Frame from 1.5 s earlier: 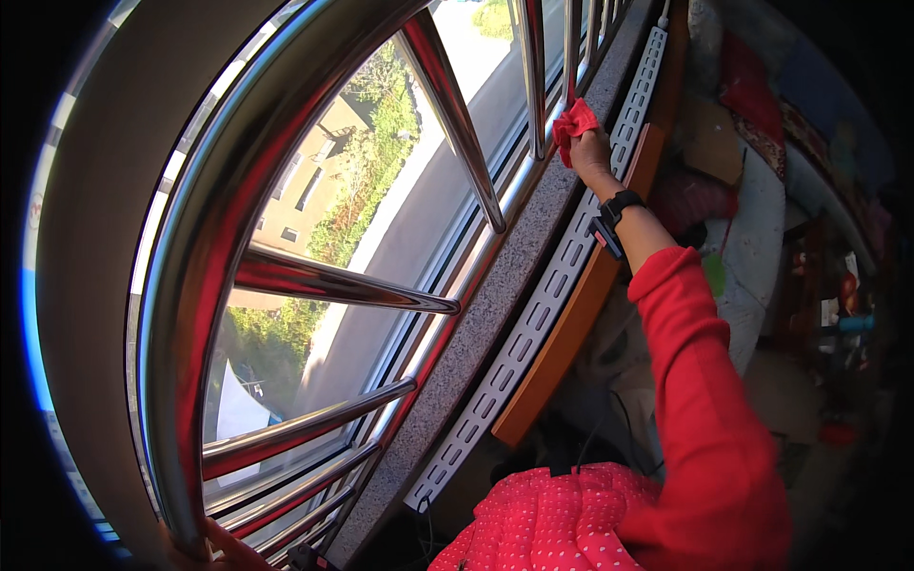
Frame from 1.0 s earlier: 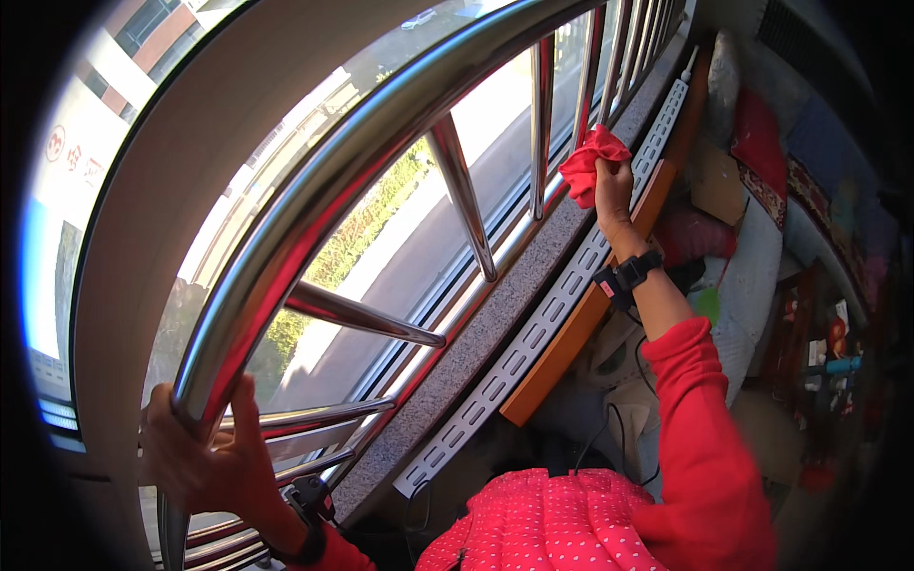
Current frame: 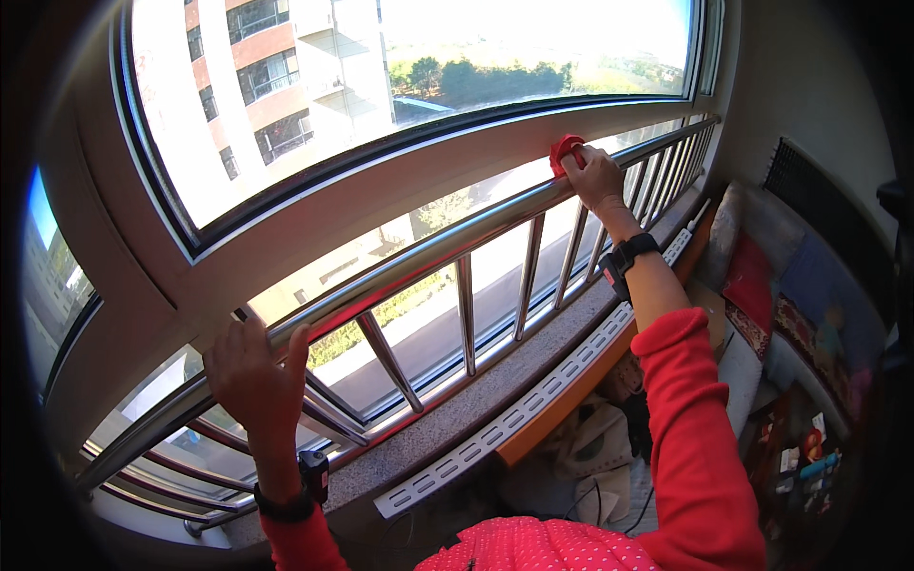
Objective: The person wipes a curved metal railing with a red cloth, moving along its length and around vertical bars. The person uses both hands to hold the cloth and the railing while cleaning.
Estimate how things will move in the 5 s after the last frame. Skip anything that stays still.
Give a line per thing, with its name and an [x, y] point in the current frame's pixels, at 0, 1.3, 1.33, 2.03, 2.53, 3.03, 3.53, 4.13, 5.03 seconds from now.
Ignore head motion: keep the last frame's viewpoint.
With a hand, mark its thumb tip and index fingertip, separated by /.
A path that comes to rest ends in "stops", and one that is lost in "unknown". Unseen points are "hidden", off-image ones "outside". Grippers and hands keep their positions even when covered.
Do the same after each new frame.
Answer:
red cloth: [567, 153] [242, 351] [227, 360] [129, 430] [91, 455] [105, 447] [101, 448] [201, 382] [132, 423]
left hand: [297, 326]/[260, 335] [279, 365]/[246, 342] [261, 377]/[228, 353] [135, 426]/[118, 423] [88, 458]/[84, 454] [110, 451]/[100, 445] [103, 453]/[99, 449] [218, 387]/[196, 373] [135, 428]/[121, 416]
right hand: [565, 155]/[573, 155] [422, 216]/[428, 216] [427, 209]/[436, 221] [446, 200]/[450, 212] [459, 206]/[456, 209] [474, 200]/[469, 204] [453, 213]/[449, 216] [407, 229]/[410, 246] [401, 233]/[407, 239]

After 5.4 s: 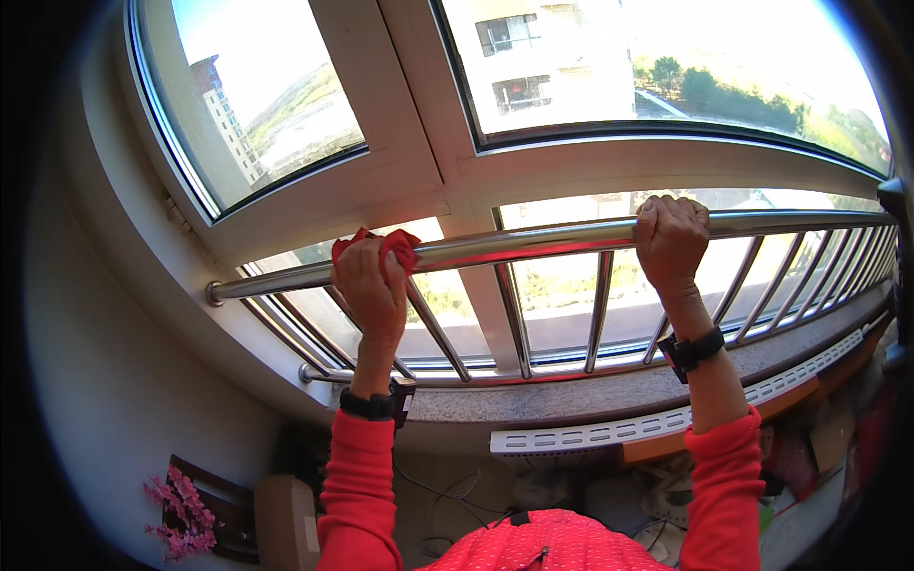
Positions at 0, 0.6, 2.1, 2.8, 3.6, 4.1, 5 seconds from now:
red cloth: [388, 250] [577, 232] [432, 245] [287, 267] [242, 272] [268, 268] [558, 230]
left hand: [394, 254]/[384, 242] [590, 246]/[583, 222] [442, 254]/[429, 236] [288, 271]/[279, 261] [234, 271]/[233, 268] [265, 269]/[266, 269] [566, 237]/[555, 220]
right hand: [651, 205]/[651, 213] [650, 206]/[651, 215] [661, 204]/[656, 211] [676, 205]/[673, 206] [684, 207]/[680, 209] [668, 207]/[660, 210] [638, 205]/[639, 201]

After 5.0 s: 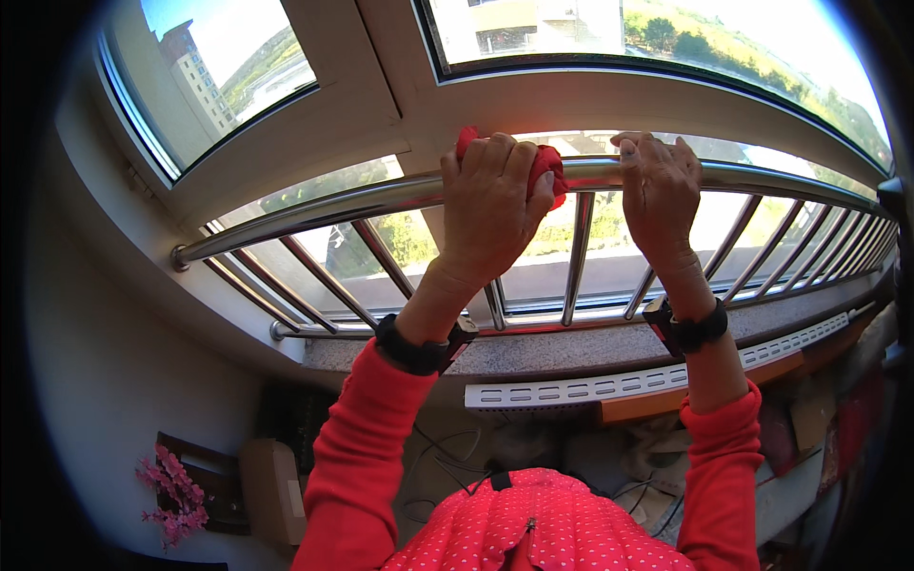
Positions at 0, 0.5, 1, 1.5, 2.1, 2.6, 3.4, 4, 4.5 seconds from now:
red cloth: [531, 167] [522, 166] [686, 160] [785, 164] [702, 157] [771, 162] [827, 177] [838, 181] [808, 168]
left hand: [540, 175]/[529, 156] [478, 127]/[466, 127] [466, 152]/[452, 176] [462, 153]/[446, 177] [472, 154]/[458, 174] [461, 161]/[447, 181] [411, 179]/[407, 187] [409, 160]/[403, 188] [456, 148]/[444, 169]
right hand: [626, 144]/[626, 140] [499, 174]/[523, 154] [680, 166]/[691, 151] [788, 161]/[790, 157] [700, 152]/[705, 146] [778, 161]/[775, 156] [835, 174]/[832, 169] [845, 173]/[845, 168] [817, 163]/[818, 157]

